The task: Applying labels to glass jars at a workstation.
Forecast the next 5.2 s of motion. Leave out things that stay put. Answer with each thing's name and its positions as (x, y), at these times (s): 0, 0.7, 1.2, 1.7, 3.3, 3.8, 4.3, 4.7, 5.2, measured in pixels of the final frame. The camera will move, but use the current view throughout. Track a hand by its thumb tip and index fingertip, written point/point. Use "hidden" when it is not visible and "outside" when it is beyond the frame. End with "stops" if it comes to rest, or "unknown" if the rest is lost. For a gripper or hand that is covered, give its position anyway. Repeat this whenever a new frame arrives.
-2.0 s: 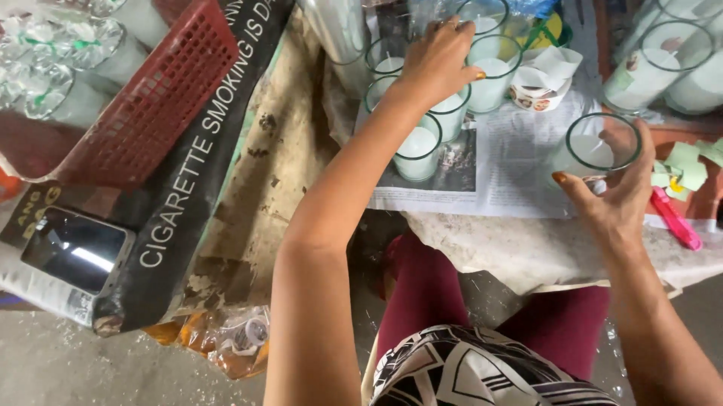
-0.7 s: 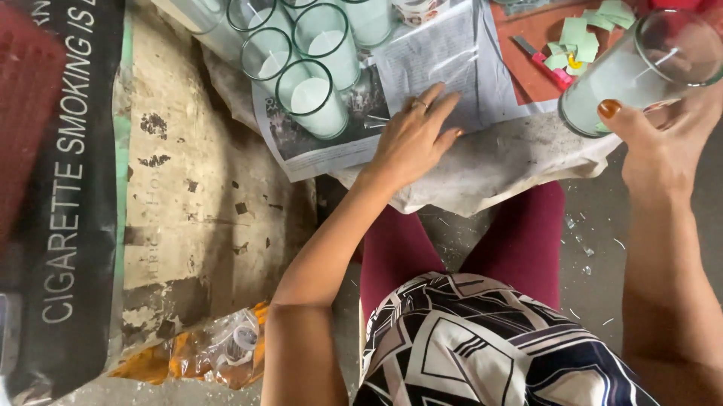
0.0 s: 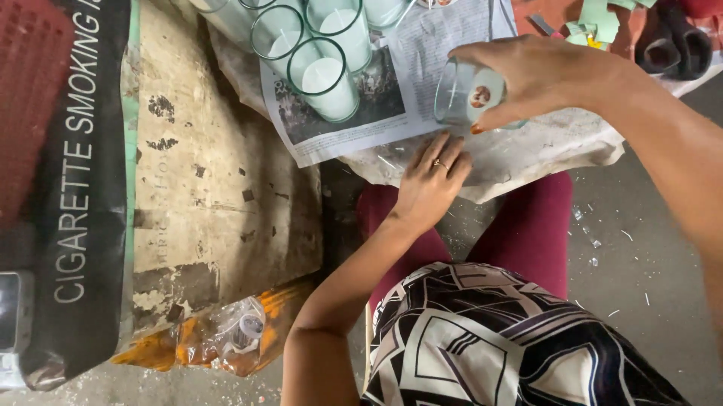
glass candle jar with stickers: (480, 94) (469, 97) (474, 95) (475, 93) (479, 86) (473, 87) (475, 79) (476, 84) (481, 107)
left hand: (460, 156)/(462, 160) (453, 148)/(469, 151) (457, 115)/(468, 133) (475, 114)/(463, 122) (473, 106)/(481, 68) (461, 93)/(479, 61) (468, 87)/(482, 59) (470, 95)/(468, 54) (476, 108)/(474, 81)
right hand: (480, 130)/(457, 51) (476, 115)/(447, 71) (474, 96)/(447, 72) (477, 87)/(447, 73) unknown

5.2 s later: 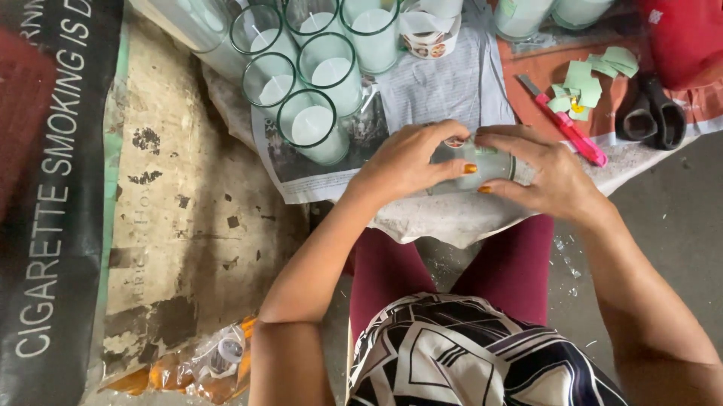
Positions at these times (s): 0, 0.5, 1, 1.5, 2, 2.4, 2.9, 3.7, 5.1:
glass candle jar with stickers: (472, 161) (474, 168) (474, 163) (470, 153) (475, 142) (471, 135) (476, 132) (472, 126) (467, 117)
clear plastic wrapping sheet: (452, 124) (458, 126) (465, 142) (463, 146) (466, 142) (461, 137) (468, 134) (463, 129) (463, 119)
left hand: (468, 162)/(466, 135) (461, 119)/(461, 76) (496, 102)/(482, 116) (487, 148)/(488, 125) (475, 130)/(474, 136) (473, 165)/(477, 93) (459, 167)/(470, 113) (450, 171)/(469, 120) (450, 154)/(472, 133)
right hand: (484, 189)/(480, 140) (479, 191)/(473, 143) (481, 172)/(477, 141) (474, 163)/(477, 133) (475, 144)/(506, 77) (478, 104)/(478, 93) (495, 144)/(495, 114) outside (489, 123)/(518, 147)

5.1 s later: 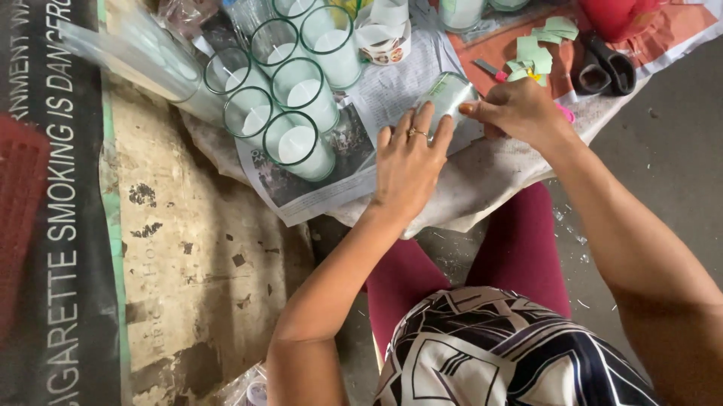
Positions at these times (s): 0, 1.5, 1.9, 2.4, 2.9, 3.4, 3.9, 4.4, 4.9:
glass candle jar with stickers: (438, 107) (445, 112) (445, 112) (445, 112) (441, 106) (443, 106) (445, 111) (441, 116) (484, 126)
clear plastic wrapping sheet: (435, 111) (443, 121) (443, 121) (443, 121) (441, 114) (444, 117) (445, 123) (442, 129) (484, 101)
left hand: (431, 145)/(446, 120) (419, 170)/(357, 138) (421, 169)/(374, 136) (413, 150)/(395, 107) (467, 130)/(408, 60) (458, 112)/(421, 57) (444, 73)/(438, 87) (426, 79)/(432, 82) (471, 168)/(451, 127)
right hand: (460, 110)/(492, 126) (692, 12)/(700, 15) (646, 26)/(652, 21) (507, 101)/(479, 117) (494, 95)/(464, 103) (489, 98)/(451, 96) (529, 57)/(500, 40) (502, 129)/(482, 115) (487, 152)/(495, 69)

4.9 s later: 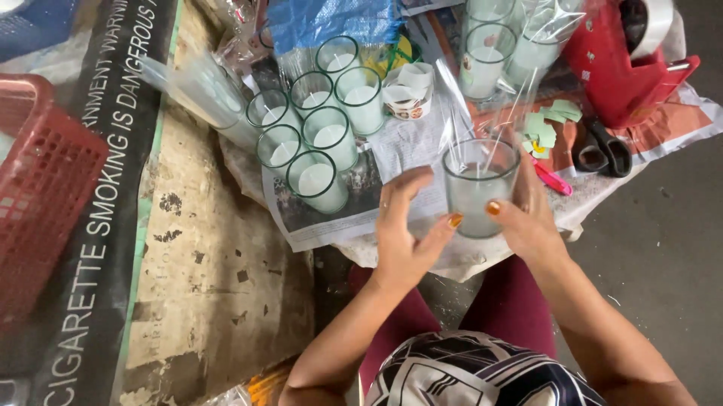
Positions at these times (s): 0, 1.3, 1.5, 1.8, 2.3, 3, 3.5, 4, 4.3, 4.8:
glass candle jar with stickers: (480, 186) (436, 5) (437, 26) hidden hidden hidden hidden hidden hidden hidden
glass candle jar: (360, 99) (360, 99) (360, 99) (360, 99) (397, 120) (425, 175) (427, 176) (427, 176) (427, 176) (435, 177)
small green paper label: hidden hidden hidden hidden hidden (561, 115) (547, 129) (463, 206) (458, 225) (504, 207)
clear plastic wrapping sheet: (482, 164) (435, 0) hidden hidden hidden hidden hidden hidden hidden hidden
left hand: (460, 223)/(446, 185) (433, 36)/outside (438, 34)/(433, 4) (451, 241)/(462, 224) (373, 272)/(378, 255) (430, 218)/(394, 183) (427, 234)/(417, 218) (455, 217)/(455, 215) (442, 237)/(441, 237) (452, 203)/(426, 167)

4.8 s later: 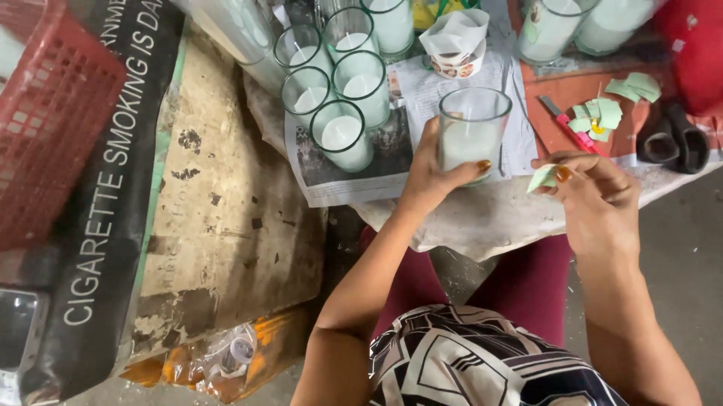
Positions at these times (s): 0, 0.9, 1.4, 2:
glass candle jar: (471, 133) (489, 136) (457, 131) (467, 121)
small green paper label: (543, 177) (491, 160) (461, 160) (468, 154)
left hand: (485, 164)/(463, 121) (490, 168)/(476, 110) (463, 163)/(442, 113) (468, 158)/(445, 105)
right hand: (561, 170)/(559, 174) (514, 158)/(513, 155) outside outside

